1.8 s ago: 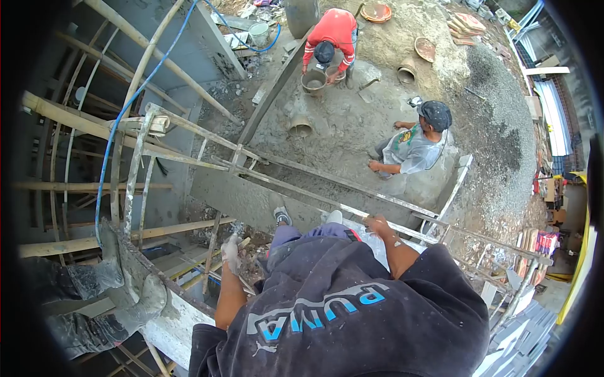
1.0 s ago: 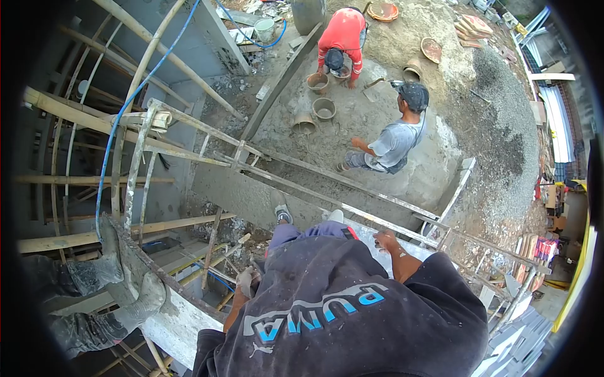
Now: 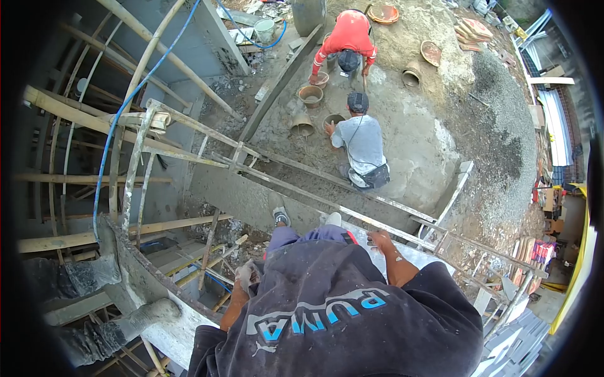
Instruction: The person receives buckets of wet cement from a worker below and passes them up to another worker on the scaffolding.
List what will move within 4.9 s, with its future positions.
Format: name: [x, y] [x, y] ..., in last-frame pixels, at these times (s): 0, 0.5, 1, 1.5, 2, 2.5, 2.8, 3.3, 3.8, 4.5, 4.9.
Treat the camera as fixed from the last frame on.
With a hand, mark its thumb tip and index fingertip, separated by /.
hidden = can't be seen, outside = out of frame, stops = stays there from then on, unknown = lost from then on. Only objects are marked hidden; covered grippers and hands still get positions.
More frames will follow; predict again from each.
cement-stained orange bucket: [333, 123] [333, 123] [333, 123] [333, 123] [333, 123] [333, 123] [333, 123] [333, 123] [278, 134] [257, 166] [170, 216]
left hand: [250, 259]/[256, 263] [245, 235]/[251, 237] [245, 241]/[248, 246] [235, 228]/[239, 231] [235, 237]/[238, 240] [259, 189]/[260, 192] [273, 193]/[273, 195] [270, 191]/[269, 192] [281, 164]/[281, 160] [247, 174]/[242, 176] [47, 254]/[50, 279]
right hand: [367, 233]/[368, 234] [356, 213]/[358, 212] [355, 226]/[357, 229] [342, 209]/[345, 211] [332, 213]/[338, 214] [304, 230]/[309, 234] [304, 242]/[305, 247] [304, 241]/[305, 246] [309, 247]/[310, 253] [310, 231]/[314, 233] [229, 235]/[217, 235]

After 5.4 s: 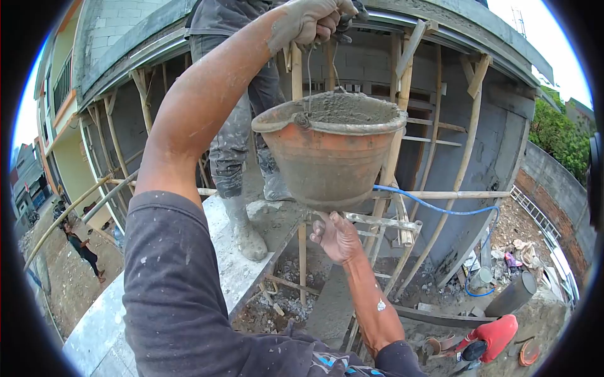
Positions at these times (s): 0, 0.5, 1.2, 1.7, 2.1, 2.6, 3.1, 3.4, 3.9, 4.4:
left hand: [348, 4]/[337, 6] [385, 40]/[378, 25] [295, 322]/[290, 322] [330, 312]/[327, 314] [303, 322]/[299, 324] [306, 322]/[302, 326] [312, 323]/[307, 327] [299, 327]/[296, 328] [322, 325]/[316, 329] [311, 323]/[306, 327]
right hand: [334, 217]/[326, 205] [349, 258]/[349, 250] outside outside outside outside outside outside outside outside

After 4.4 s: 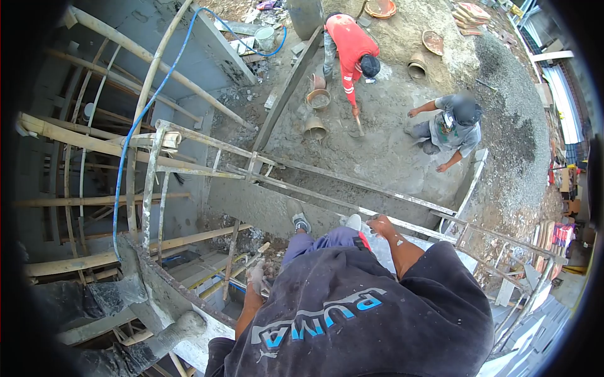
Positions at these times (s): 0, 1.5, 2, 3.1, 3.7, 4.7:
left hand: [262, 259]/[268, 264] [263, 256]/[268, 261] [263, 257]/[267, 261] [261, 259]/[266, 262] [260, 260]/[264, 264] [249, 232]/[251, 235]
right hand: [367, 223]/[369, 224] [361, 220]/[363, 221] [361, 221]/[363, 221] [359, 220]/[361, 220] [358, 221]/[361, 222] [340, 213]/[345, 211]

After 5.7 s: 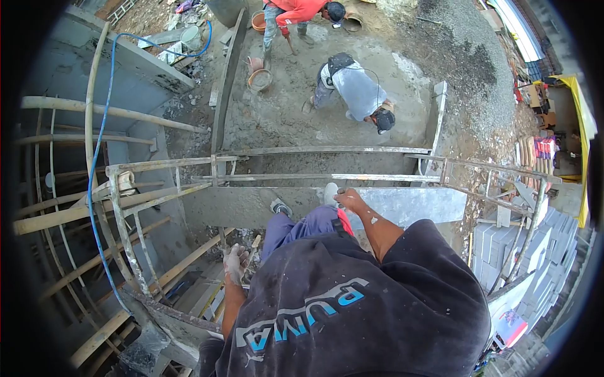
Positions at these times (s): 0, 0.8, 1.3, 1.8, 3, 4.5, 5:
cement-coated grey bucket: [251, 118] [251, 118] [251, 118] [251, 118] [264, 160] hidden hidden
left hand: [236, 245]/[239, 246] [234, 253]/[238, 256] [252, 209]/[253, 210] [303, 167]/[297, 165] [288, 186]/[288, 186] unknown
right hand: [334, 198]/[338, 194] [319, 194]/[324, 191] [308, 217]/[312, 219] [320, 231]/[321, 237] [327, 234]/[332, 239] unknown

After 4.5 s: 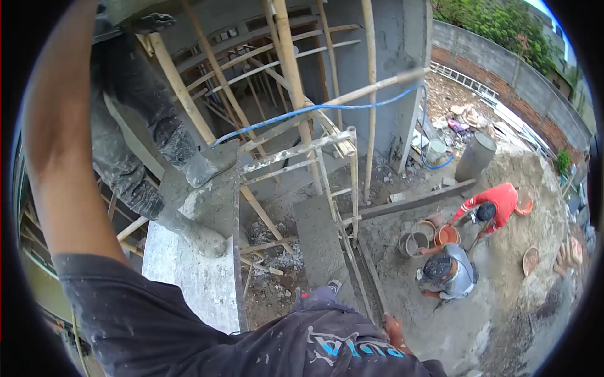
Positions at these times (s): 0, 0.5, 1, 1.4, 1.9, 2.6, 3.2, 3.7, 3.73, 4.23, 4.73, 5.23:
cement-coated grey bucket: [417, 244] [417, 244] [417, 244] [417, 244] [417, 244] [417, 244] [417, 244] [417, 244] [417, 244] [388, 282] [340, 271] [253, 146]

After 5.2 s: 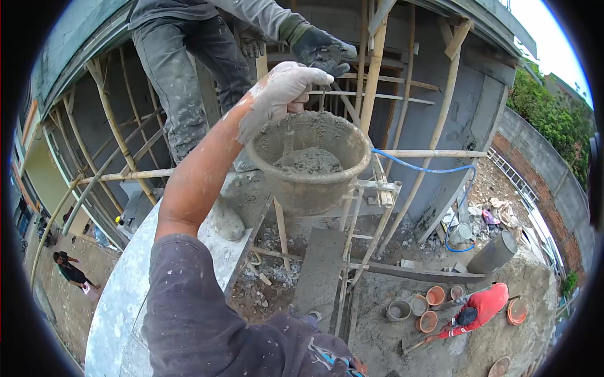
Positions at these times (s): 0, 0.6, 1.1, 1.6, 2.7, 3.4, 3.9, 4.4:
left hand: [326, 73]/[315, 80] [467, 111]/[474, 83] [304, 300]/[302, 300] [308, 296]/[305, 299] [312, 298]/[307, 303] [300, 301]/[296, 304] stops
right hand: [352, 353]/[352, 358] [350, 370]/[342, 373] outside [358, 373]/[350, 376] [357, 376]/outside outside stops

